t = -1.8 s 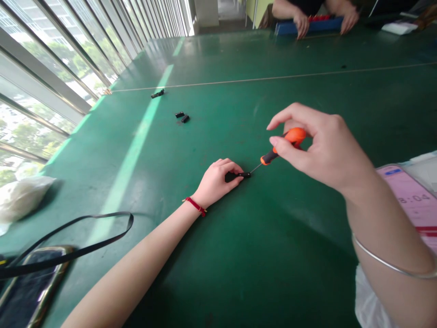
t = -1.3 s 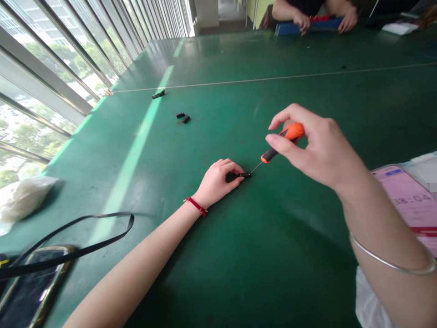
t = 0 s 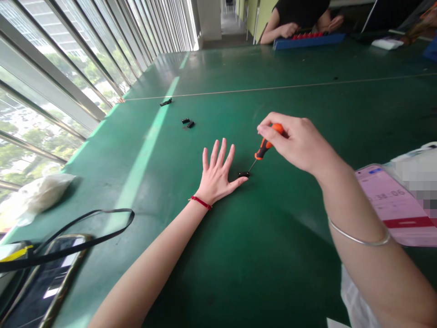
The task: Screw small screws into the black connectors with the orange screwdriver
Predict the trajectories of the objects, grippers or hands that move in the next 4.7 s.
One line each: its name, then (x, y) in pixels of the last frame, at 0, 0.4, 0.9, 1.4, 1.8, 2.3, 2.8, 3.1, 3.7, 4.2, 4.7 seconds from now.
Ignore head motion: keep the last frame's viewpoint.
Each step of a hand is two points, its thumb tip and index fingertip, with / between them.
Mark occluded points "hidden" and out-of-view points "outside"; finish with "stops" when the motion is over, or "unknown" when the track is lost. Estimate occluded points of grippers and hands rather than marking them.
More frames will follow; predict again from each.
orange and black screwdriver: (266, 145) (269, 146) (268, 145) (270, 148) (268, 147) (269, 149) (268, 149) (262, 151) (223, 191) (289, 175) (265, 182)
left hand: (251, 181)/(238, 147) (249, 182)/(232, 147) (245, 190)/(233, 158) (224, 164)/(215, 170) (239, 173)/(216, 142) (181, 155)/(204, 143) (183, 162)/(202, 152) (198, 156)/(206, 150) (223, 142)/(227, 138) (235, 170)/(237, 169) (241, 174)/(242, 174)
right hand: (260, 134)/(261, 139) (262, 128)/(263, 139) (261, 138)/(257, 133) (263, 136)/(263, 139) (261, 143)/(261, 137) (263, 141)/(263, 140) (259, 151)/(259, 140) (240, 154)/(245, 160) (218, 189)/(220, 192) (268, 168)/(261, 161) (258, 184)/(253, 181)

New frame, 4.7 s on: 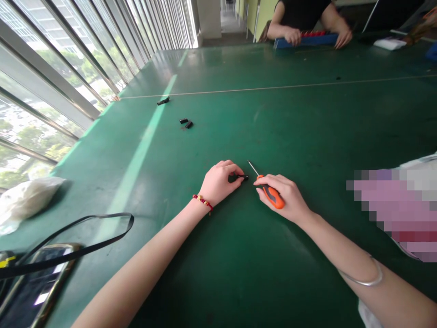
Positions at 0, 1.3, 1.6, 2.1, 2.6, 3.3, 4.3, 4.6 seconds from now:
black connector cover half: hidden (241, 181) (249, 190) stops
left hand: (242, 179)/(243, 179) (241, 185)/(242, 179) (251, 194)/(244, 186) (241, 181)/(237, 171) (228, 176)/(229, 171) (232, 181)/(232, 185) (239, 191)/(242, 188) (242, 192)/(245, 187)

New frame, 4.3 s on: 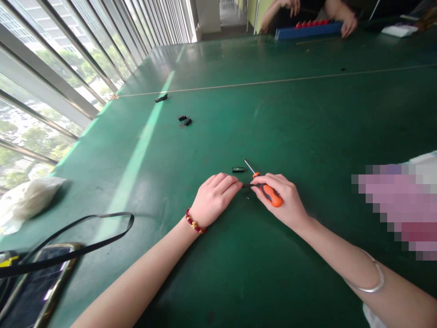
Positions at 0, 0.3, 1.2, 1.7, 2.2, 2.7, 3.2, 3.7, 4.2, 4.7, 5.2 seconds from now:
left hand: (238, 189)/(242, 186) (241, 190)/(244, 185) (243, 192)/(246, 195) (241, 188)/(246, 181) (248, 198)/(243, 206) (250, 199)/(247, 207) (233, 188)/(236, 192) (240, 186)/(242, 188) stops

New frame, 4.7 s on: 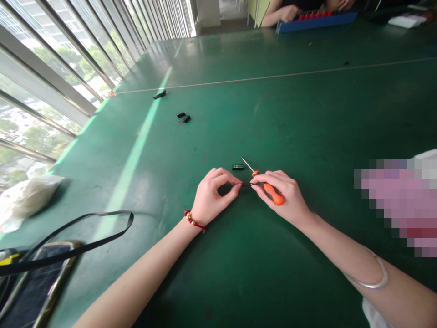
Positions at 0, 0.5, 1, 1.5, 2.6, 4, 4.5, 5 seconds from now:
orange and black screwdriver: (265, 185) (266, 184) (267, 181) (271, 175) (276, 189) (277, 181) (275, 188) (271, 192)
left hand: (240, 185)/(241, 187) (240, 186)/(242, 185) (238, 180)/(238, 178) (234, 167)/(235, 166) (230, 168)/(234, 167) stops
right hand: (255, 187)/(252, 185) (256, 186)/(253, 185) (258, 184)/(253, 178) (261, 179)/(257, 173) (267, 188)/(270, 186) (266, 189)/(276, 172) (264, 188)/(270, 172) (261, 192)/(269, 173)

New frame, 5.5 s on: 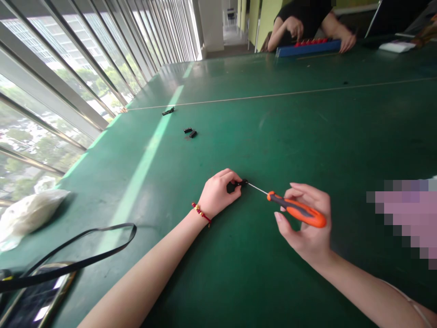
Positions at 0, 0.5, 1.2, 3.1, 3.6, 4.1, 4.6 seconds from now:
orange and black screwdriver: (289, 206) (289, 205) (285, 174) (268, 152) stops
right hand: (276, 212)/(284, 192) (276, 211)/(284, 194) (271, 167)/(277, 179) (261, 141)/(262, 145) (259, 144)/(259, 146) (262, 148)/(258, 143) (261, 148)/(259, 144)

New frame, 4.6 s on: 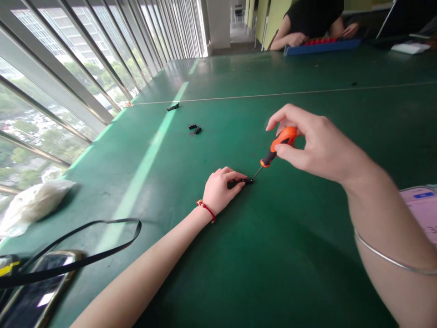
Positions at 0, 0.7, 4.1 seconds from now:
left hand: (243, 183)/(247, 180) (242, 184)/(246, 180) outside/(340, 323)

